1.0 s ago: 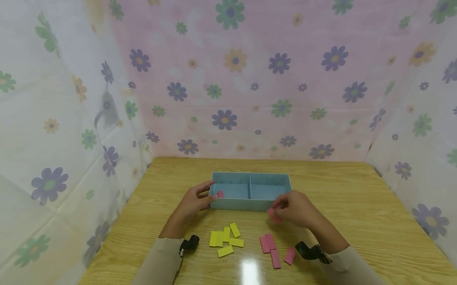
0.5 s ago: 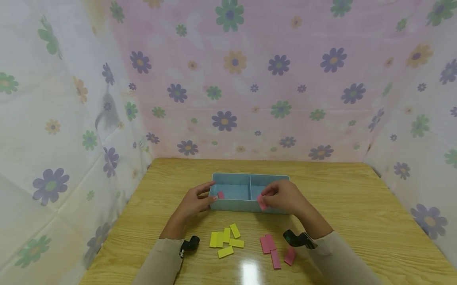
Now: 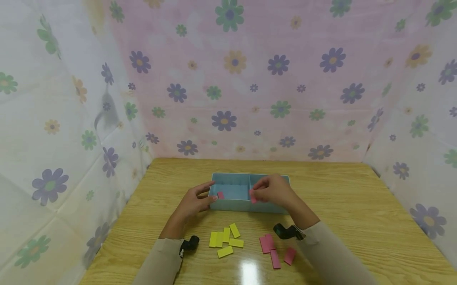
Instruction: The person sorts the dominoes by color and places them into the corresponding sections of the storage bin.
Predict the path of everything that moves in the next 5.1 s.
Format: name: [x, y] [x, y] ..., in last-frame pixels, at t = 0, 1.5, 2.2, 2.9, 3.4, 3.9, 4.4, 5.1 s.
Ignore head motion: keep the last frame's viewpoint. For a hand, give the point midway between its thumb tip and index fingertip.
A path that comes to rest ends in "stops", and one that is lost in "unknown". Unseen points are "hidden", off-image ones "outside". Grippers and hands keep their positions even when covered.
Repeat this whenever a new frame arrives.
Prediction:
pink domino: [253, 196] [239, 189] [233, 188] [229, 187] [228, 189] [228, 190] [228, 190] [227, 196]
right hand: [256, 193] [242, 185] [236, 182] [231, 182] stops

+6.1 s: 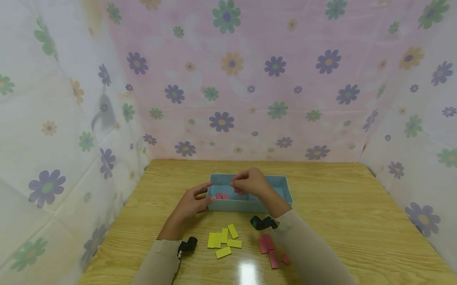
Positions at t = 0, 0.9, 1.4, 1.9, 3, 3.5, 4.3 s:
pink domino: [269, 241] [269, 241] [269, 241] [269, 241] [268, 236] [268, 236] [271, 230]
pink domino: [273, 260] [273, 260] [273, 260] [273, 260] [277, 251] stops
pink domino: [286, 259] [286, 259] [286, 259] [286, 259] [288, 253] [289, 250] [290, 243]
right hand: [234, 184] [252, 200] [266, 216] [278, 235] [276, 243] [274, 237] [276, 232]

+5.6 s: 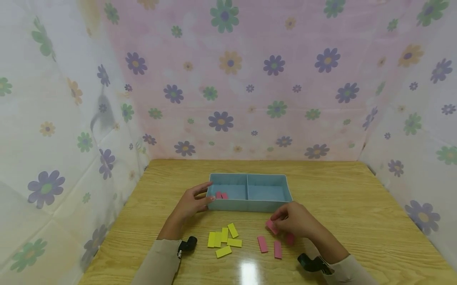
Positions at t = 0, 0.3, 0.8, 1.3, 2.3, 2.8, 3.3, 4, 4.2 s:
pink domino: [271, 227] [270, 225] [268, 217] [265, 208] [252, 196] [247, 192] [245, 185] [237, 182] [236, 182]
right hand: [277, 225] [275, 222] [273, 214] [271, 205] [257, 193] [252, 189] [250, 182] [241, 179] [239, 180]

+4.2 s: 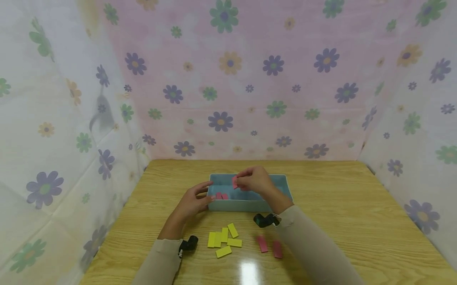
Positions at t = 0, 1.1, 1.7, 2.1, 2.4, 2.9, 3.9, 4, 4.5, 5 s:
pink domino: [236, 182] [233, 186] [233, 186] [233, 186] [233, 186] [233, 186] [230, 196] stops

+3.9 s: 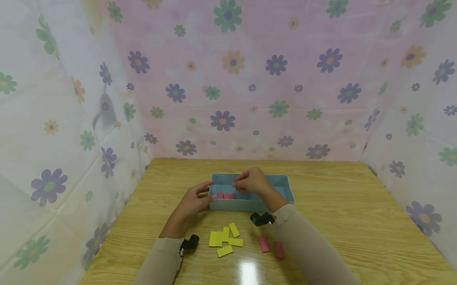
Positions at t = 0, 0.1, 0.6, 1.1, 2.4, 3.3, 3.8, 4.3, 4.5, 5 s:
right hand: [237, 184] [237, 184] [239, 183] [243, 185] [267, 216] [269, 235] [268, 240] [269, 236] [269, 237] [271, 242]

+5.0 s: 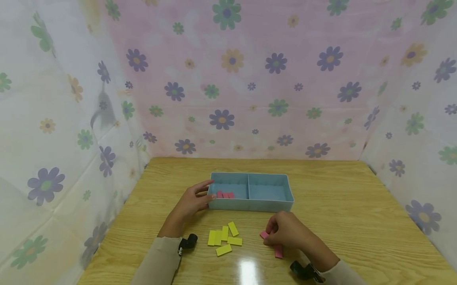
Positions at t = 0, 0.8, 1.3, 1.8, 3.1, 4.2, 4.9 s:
pink domino: [266, 237] [266, 236] [266, 234] [264, 233] [261, 211] [252, 192] [245, 183]
right hand: [270, 241] [270, 240] [270, 239] [268, 237] [267, 210] [256, 191] [249, 181]

